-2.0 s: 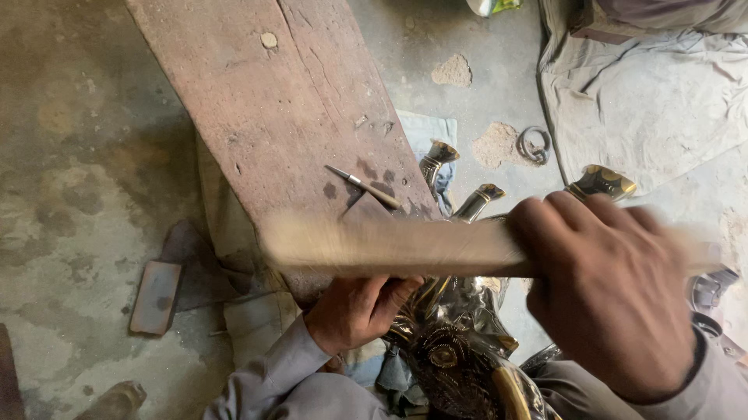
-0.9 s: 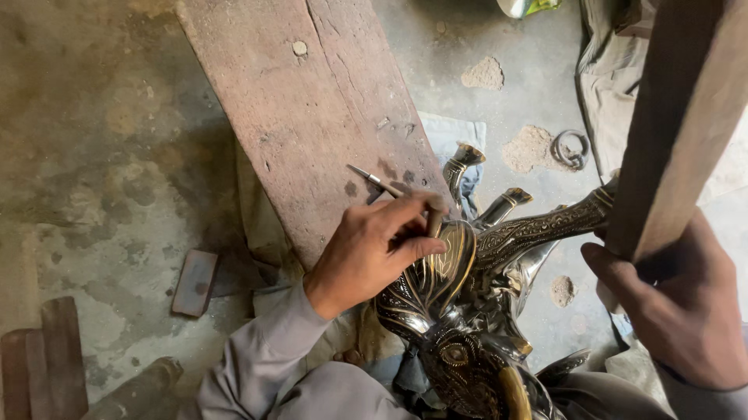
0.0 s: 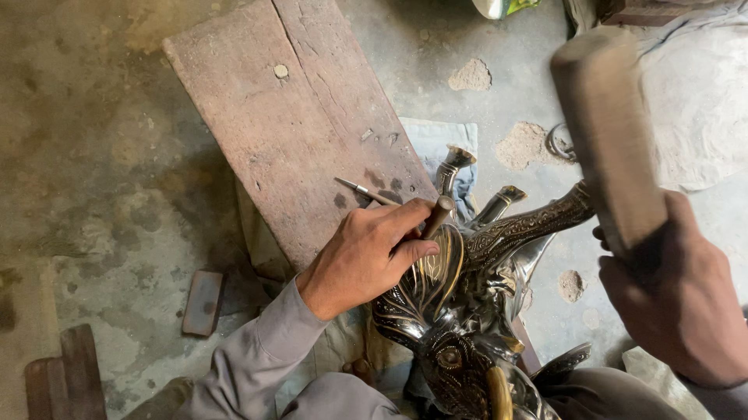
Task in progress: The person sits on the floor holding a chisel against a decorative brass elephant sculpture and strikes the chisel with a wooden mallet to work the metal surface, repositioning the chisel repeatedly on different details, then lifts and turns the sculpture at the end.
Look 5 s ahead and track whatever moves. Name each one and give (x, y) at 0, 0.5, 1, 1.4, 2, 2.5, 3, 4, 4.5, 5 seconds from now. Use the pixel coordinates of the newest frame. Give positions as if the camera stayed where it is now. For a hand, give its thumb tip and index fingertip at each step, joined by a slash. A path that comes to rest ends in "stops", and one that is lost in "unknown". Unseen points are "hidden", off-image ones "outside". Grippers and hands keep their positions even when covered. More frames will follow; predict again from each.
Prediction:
wooden mallet stick: (625, 198) (580, 227) (604, 229) (593, 243) (624, 220) (619, 234) (590, 247) (590, 268) (601, 273) (636, 255)
metal chisel: (432, 226) (431, 225) (425, 224) (423, 231) (425, 243) (424, 241) (423, 243) (421, 248) (428, 251) (408, 258)
left hand: (440, 249)/(430, 223) (439, 248)/(430, 220) (437, 249)/(423, 222) (432, 254)/(419, 230) (434, 264)/(425, 232) (433, 263)/(427, 228) (430, 266)/(424, 236) (429, 270)/(417, 248) (431, 271)/(430, 238) (424, 273)/(412, 249)
right hand: (611, 262)/(643, 211) (635, 260)/(622, 210) (649, 267)/(634, 205) (656, 288)/(637, 222) (635, 281)/(638, 215) (649, 286)/(646, 211) (656, 288)/(635, 223) (653, 302)/(631, 246) (661, 316)/(645, 253) (678, 289)/(677, 226)

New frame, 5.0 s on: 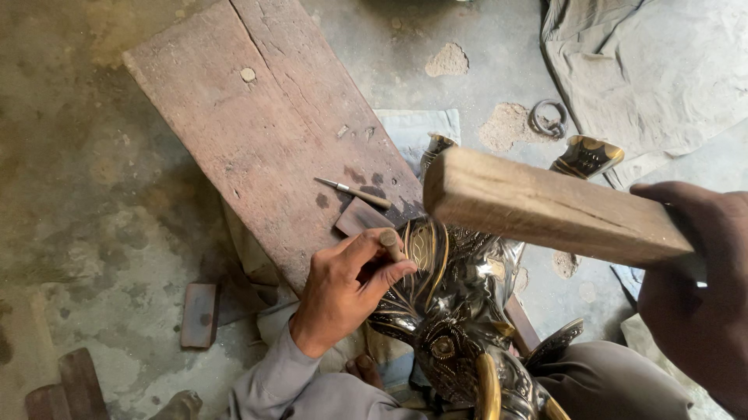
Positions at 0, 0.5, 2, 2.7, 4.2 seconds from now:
wooden mallet stick: (619, 228) (581, 227) (577, 244) (567, 233) (498, 104)
metal chisel: (395, 252) (395, 252) (396, 253) (396, 253) (369, 221)
left hand: (413, 265)/(399, 242) (415, 265)/(402, 244) (410, 266)/(407, 235) (410, 268)/(395, 245) (394, 232)/(376, 225)
right hand: (663, 257)/(656, 195) (638, 258)/(609, 185) (635, 271)/(619, 208) (608, 265)/(592, 207) (551, 141)/(532, 81)

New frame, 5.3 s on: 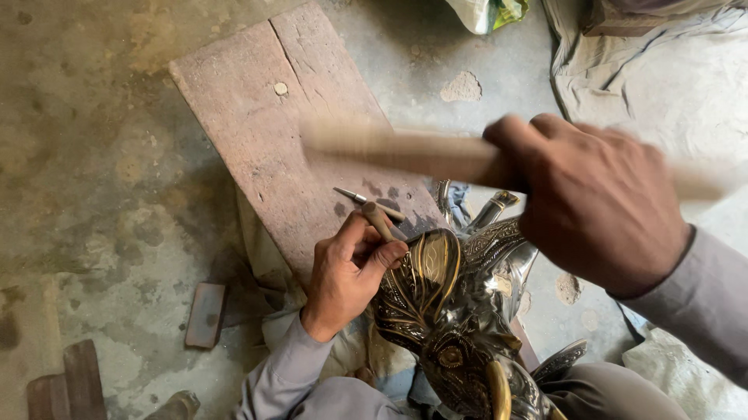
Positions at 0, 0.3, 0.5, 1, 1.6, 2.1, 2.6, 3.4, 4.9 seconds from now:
wooden mallet stick: (514, 163) (541, 167) (544, 170) (539, 173) (520, 176) (546, 206) (574, 189) (588, 227) (598, 213)
metal chisel: (383, 229) (384, 227) (384, 228) (382, 232) (391, 231) (366, 203) (424, 202) (437, 209) (436, 196)
left hand: (405, 242)/(390, 232) (404, 244)/(391, 229) (403, 244)/(392, 229) (401, 246)/(385, 233) (407, 253)/(392, 235) (385, 216)/(374, 196) (432, 223)/(420, 193) (439, 229)/(436, 197) (437, 222)/(434, 186)
right hand: (531, 157)/(519, 148) (525, 160)/(515, 153) (528, 161)/(520, 159) (523, 168)/(516, 160) (542, 184)/(537, 174) (566, 237)/(564, 192) (590, 223)/(593, 173) (611, 248)/(595, 211) (614, 231)/(606, 198)

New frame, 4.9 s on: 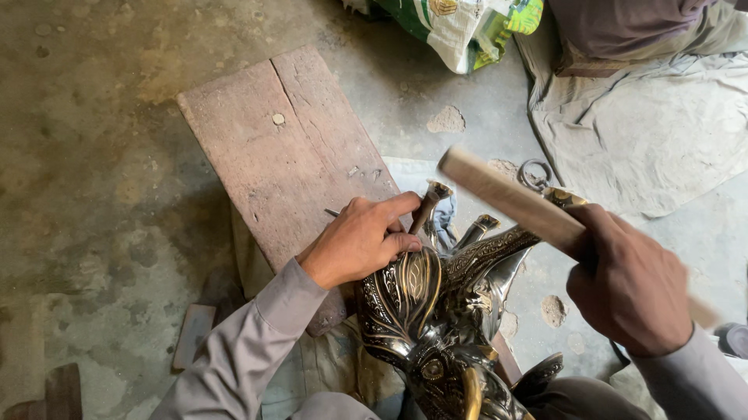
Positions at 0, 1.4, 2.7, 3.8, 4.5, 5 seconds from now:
wooden mallet stick: (570, 234) (571, 246) (559, 215) (538, 206) (538, 179) (558, 180)
metal chisel: (421, 218) (413, 223) (395, 221) (380, 232) (397, 219) (396, 220)
left hand: (422, 242)/(419, 208) (414, 243)/(404, 217) (404, 246)/(388, 224) (390, 232)/(382, 213) (414, 234)/(395, 214) (416, 236)/(396, 219)
right hand: (586, 251)/(576, 221) (585, 258)/(567, 226) (562, 219)/(548, 189) (537, 209)/(521, 185) (545, 177)/(537, 169) (538, 169)/(544, 162)

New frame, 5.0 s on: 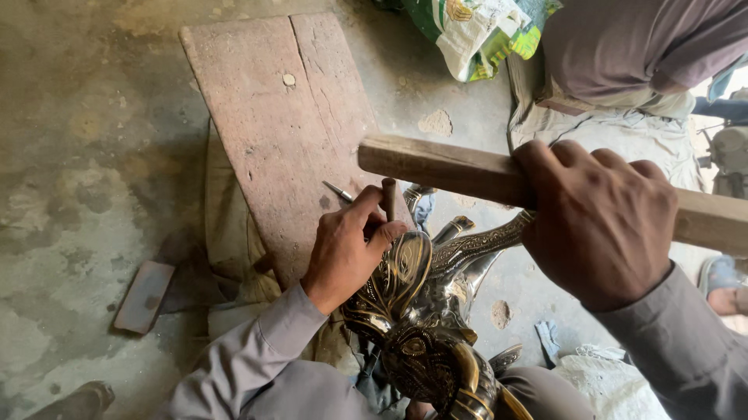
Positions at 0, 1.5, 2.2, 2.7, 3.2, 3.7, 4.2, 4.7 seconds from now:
wooden mallet stick: (549, 190) (540, 206) (513, 202) (541, 218) (508, 212) (543, 225) (508, 220) (548, 238)
metal chisel: (390, 205) (383, 224) (377, 224) (380, 233) (381, 239) (381, 241) (383, 243) (384, 248)
left hand: (408, 223)/(389, 204) (398, 233)/(381, 231) (397, 237)/(381, 237) (394, 245)/(379, 240) (400, 251)/(382, 247) (398, 255)/(381, 248) (398, 257)/(382, 253) (397, 264)/(384, 256)
right hand: (533, 178)/(540, 172) (520, 195)/(518, 181) (514, 201)/(511, 183) (520, 207)/(518, 196) (519, 217)/(511, 192) (533, 216)/(530, 199) (524, 224)/(514, 200) (551, 241)/(544, 225)

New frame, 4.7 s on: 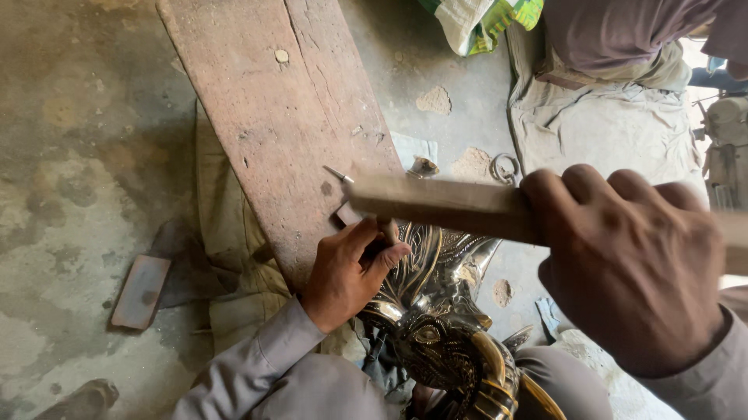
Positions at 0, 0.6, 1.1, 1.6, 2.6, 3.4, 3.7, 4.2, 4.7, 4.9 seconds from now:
wooden mallet stick: (561, 218) (543, 222) (550, 233) (535, 234) (533, 252) (539, 262) (545, 263) (548, 270) (543, 276) (572, 250)
metal chisel: (389, 233) (390, 243) (389, 248) (387, 250) hidden hidden (388, 270) (392, 274) (359, 240) (357, 238)
left hand: (404, 250)/(389, 241) (407, 258)/(391, 247) (407, 261)/(392, 248) (406, 266)/(389, 257) (400, 276)/(390, 255) (401, 283)/(393, 269) (401, 283)/(390, 264) (406, 285)/(403, 248) (380, 253)/(367, 248) (377, 256)/(361, 247)
right hand: (564, 222)/(556, 205) (548, 225)/(547, 204) (561, 237)/(547, 211) (543, 249)/(536, 210) (546, 256)/(538, 220) (561, 276)/(551, 237) (563, 287)/(556, 239) (566, 291)/(556, 246) (547, 287)/(554, 253) (532, 281)/(555, 259)

